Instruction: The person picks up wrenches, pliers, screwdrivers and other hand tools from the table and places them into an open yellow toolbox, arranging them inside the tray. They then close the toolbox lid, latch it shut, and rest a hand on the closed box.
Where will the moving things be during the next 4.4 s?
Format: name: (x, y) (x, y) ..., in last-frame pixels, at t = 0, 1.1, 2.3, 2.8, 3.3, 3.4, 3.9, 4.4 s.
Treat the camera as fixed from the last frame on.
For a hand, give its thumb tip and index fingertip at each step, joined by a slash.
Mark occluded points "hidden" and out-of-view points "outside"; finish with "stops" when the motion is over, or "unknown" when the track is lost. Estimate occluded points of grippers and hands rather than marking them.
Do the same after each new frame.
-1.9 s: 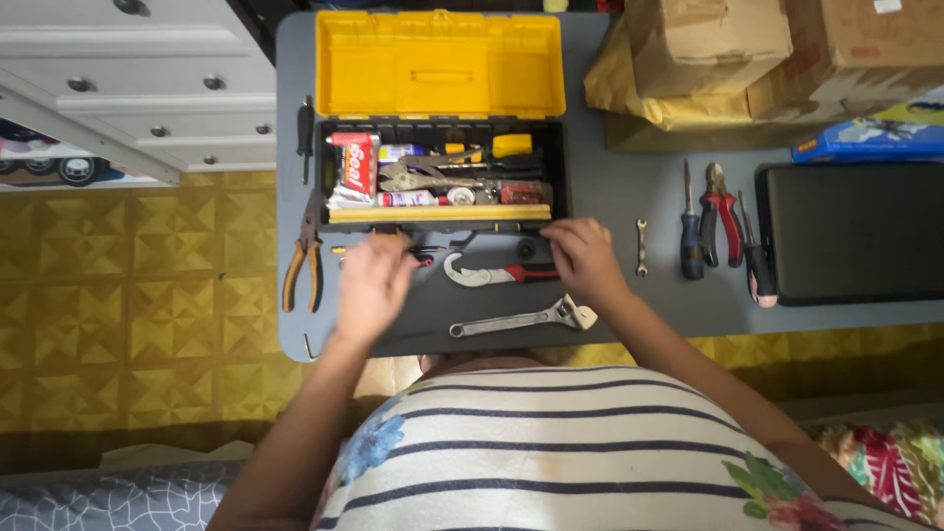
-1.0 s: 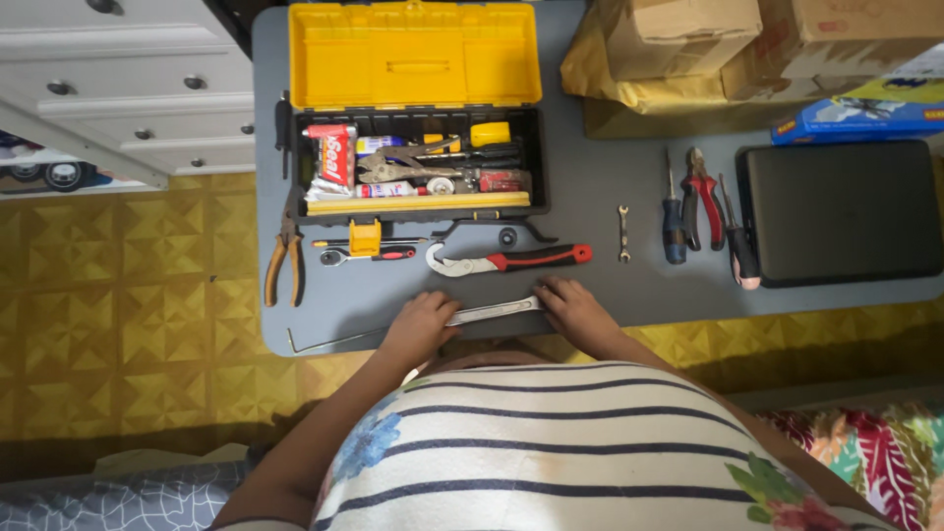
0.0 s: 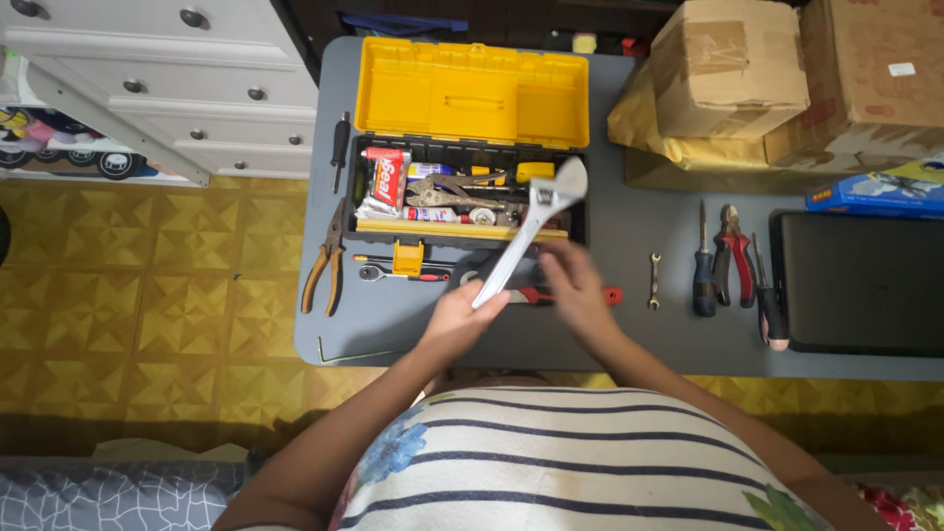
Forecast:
silver adjustable wrench: (528, 233) (465, 172) (458, 140) (490, 130) (473, 147) (467, 157) stops
worn metal locking pliers: (454, 198) (454, 198) (454, 198) (454, 198) hidden hidden hidden (481, 205)
left hand: (503, 299)/(497, 311) (433, 171)/(422, 151) (425, 165)/(417, 150) (463, 157)/(414, 134) (478, 201)/(485, 190) (476, 207)/(485, 193) (469, 215)/(483, 198) (471, 215)/(469, 186)
right hand: (542, 255)/(539, 239) (515, 197)/(509, 182) (512, 166)/(513, 159) (542, 163)/(546, 155) (523, 175)/(525, 168) (519, 181)/(519, 173) (509, 187)/(507, 180) (534, 181)/(532, 173)

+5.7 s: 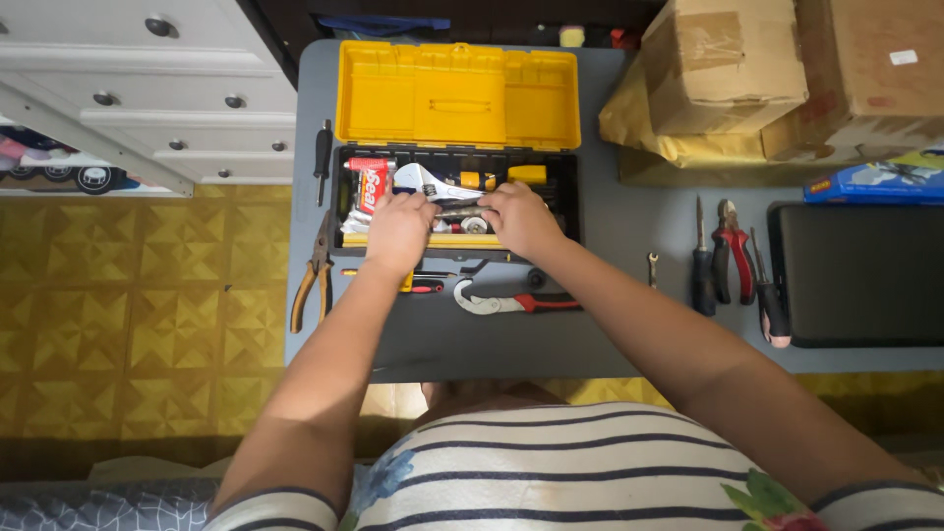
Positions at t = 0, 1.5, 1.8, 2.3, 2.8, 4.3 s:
red and black handled hook wrench: (531, 304) (534, 304) (532, 305) (532, 314) (493, 219) (485, 186)
left hand: (433, 222)/(434, 216) (484, 322)/(483, 290) (480, 321)/(488, 297) (474, 327)/(483, 308) (418, 229)/(430, 201) (394, 186)/(401, 174)
right hand: (484, 214)/(483, 204) (550, 323)/(546, 293) (567, 320)/(556, 292) (565, 328)/(556, 305) (527, 233)/(521, 208) (518, 198)/(507, 179)

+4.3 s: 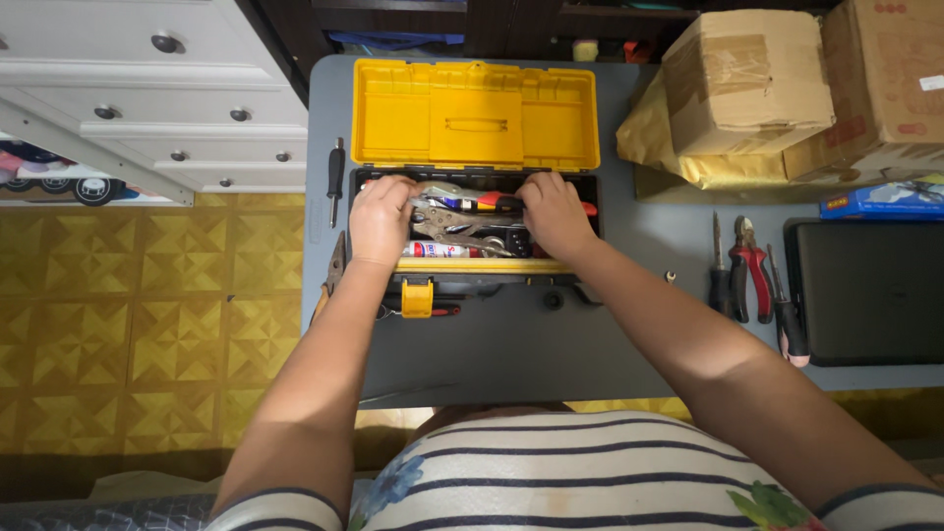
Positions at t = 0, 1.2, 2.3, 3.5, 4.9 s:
red and black cutting pliers: (748, 265) (748, 265) (748, 265) (742, 268) (468, 241)
left hand: (408, 203)/(415, 192) (395, 261)/(377, 227) (667, 335)/(681, 294) (676, 302)/(673, 279) (470, 257)/(464, 252)
right hand: (530, 213)/(520, 194) (556, 281)/(555, 257) (741, 321)/(765, 309) (717, 301)/(736, 289) (505, 260)/(482, 232)

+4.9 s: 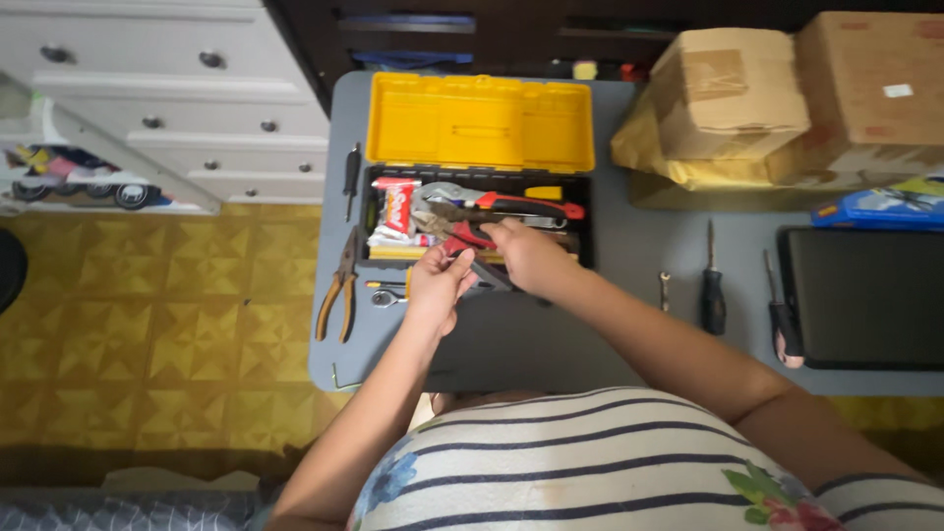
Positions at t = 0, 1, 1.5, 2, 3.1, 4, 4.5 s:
red and black cutting pliers: (469, 236) (501, 180) (507, 232) (518, 234) stops
left hand: (471, 251)/(465, 247) (392, 248)/(388, 236) (394, 256)/(390, 244) (502, 244)/(498, 212) (480, 215)/(475, 198) (599, 306)/(599, 267) (696, 345)/(706, 300)
right hand: (503, 255)/(483, 227) (551, 200)/(527, 175) (550, 236)/(524, 212) (546, 257)/(546, 213) (553, 273)/(554, 237) (650, 298)/(660, 274) (762, 341)/(788, 320)

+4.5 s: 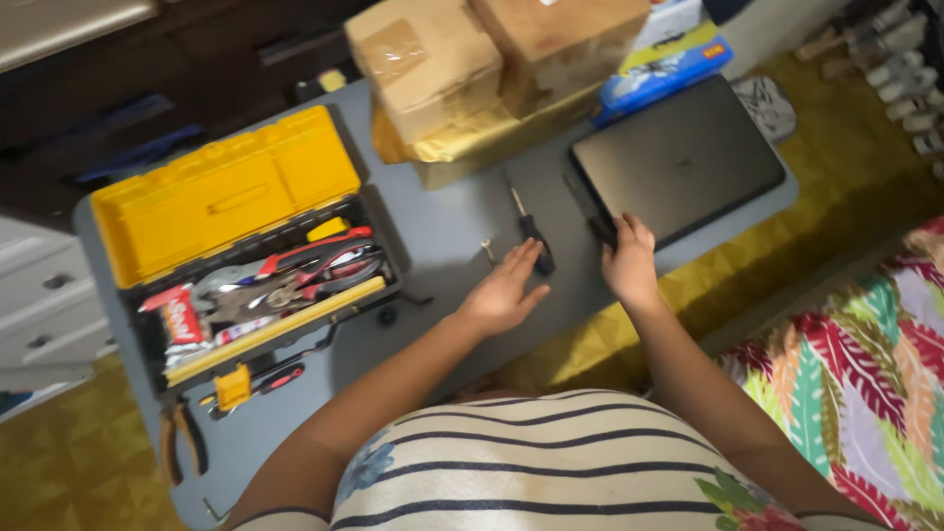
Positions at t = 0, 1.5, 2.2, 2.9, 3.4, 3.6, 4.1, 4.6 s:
black and pink screwdriver: (599, 224) (311, 271) (302, 254) (305, 252) (315, 243) stops
left hand: (544, 290)/(535, 244) (328, 309)/(270, 284) (307, 300)/(269, 275) (318, 292)/(278, 269) (347, 362)/(333, 335) (401, 355)/(388, 321) (486, 337)/(472, 292) (471, 343)/(455, 306)
right hand: (609, 245)/(618, 216) (370, 269)/(344, 250) (342, 247)/(318, 240) (337, 251)/(316, 242) (407, 329)/(388, 322) (461, 313)/(446, 300) (529, 292)/(522, 273) (535, 253)/(560, 226)

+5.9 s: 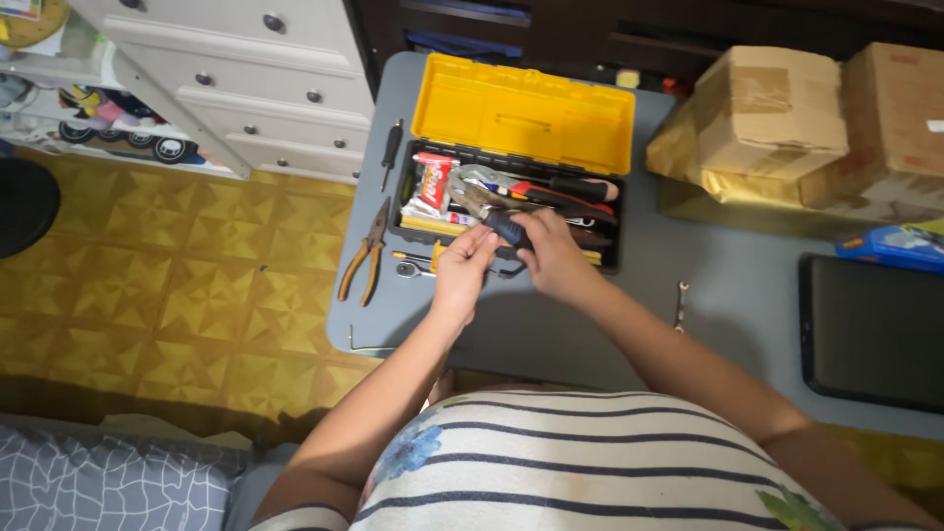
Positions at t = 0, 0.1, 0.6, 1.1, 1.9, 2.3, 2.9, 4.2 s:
orange handled long-nose pliers: (367, 252) (367, 252) (367, 252) (367, 252) (367, 246) (372, 247) (346, 252) (571, 172)
left hand: (489, 239)/(490, 226) (462, 234)/(459, 223) (449, 230)/(443, 208) (453, 228)/(448, 218) (357, 263)/(336, 246) (390, 280)/(352, 257) (366, 276)/(351, 277) (483, 140)/(460, 96)
right hand: (521, 256)/(514, 218) (523, 240)/(510, 210) (530, 244)/(505, 213) (502, 252)/(501, 219) (510, 296)/(503, 271) (515, 301)/(505, 276) (517, 299)/(508, 274) (580, 240)/(594, 185)

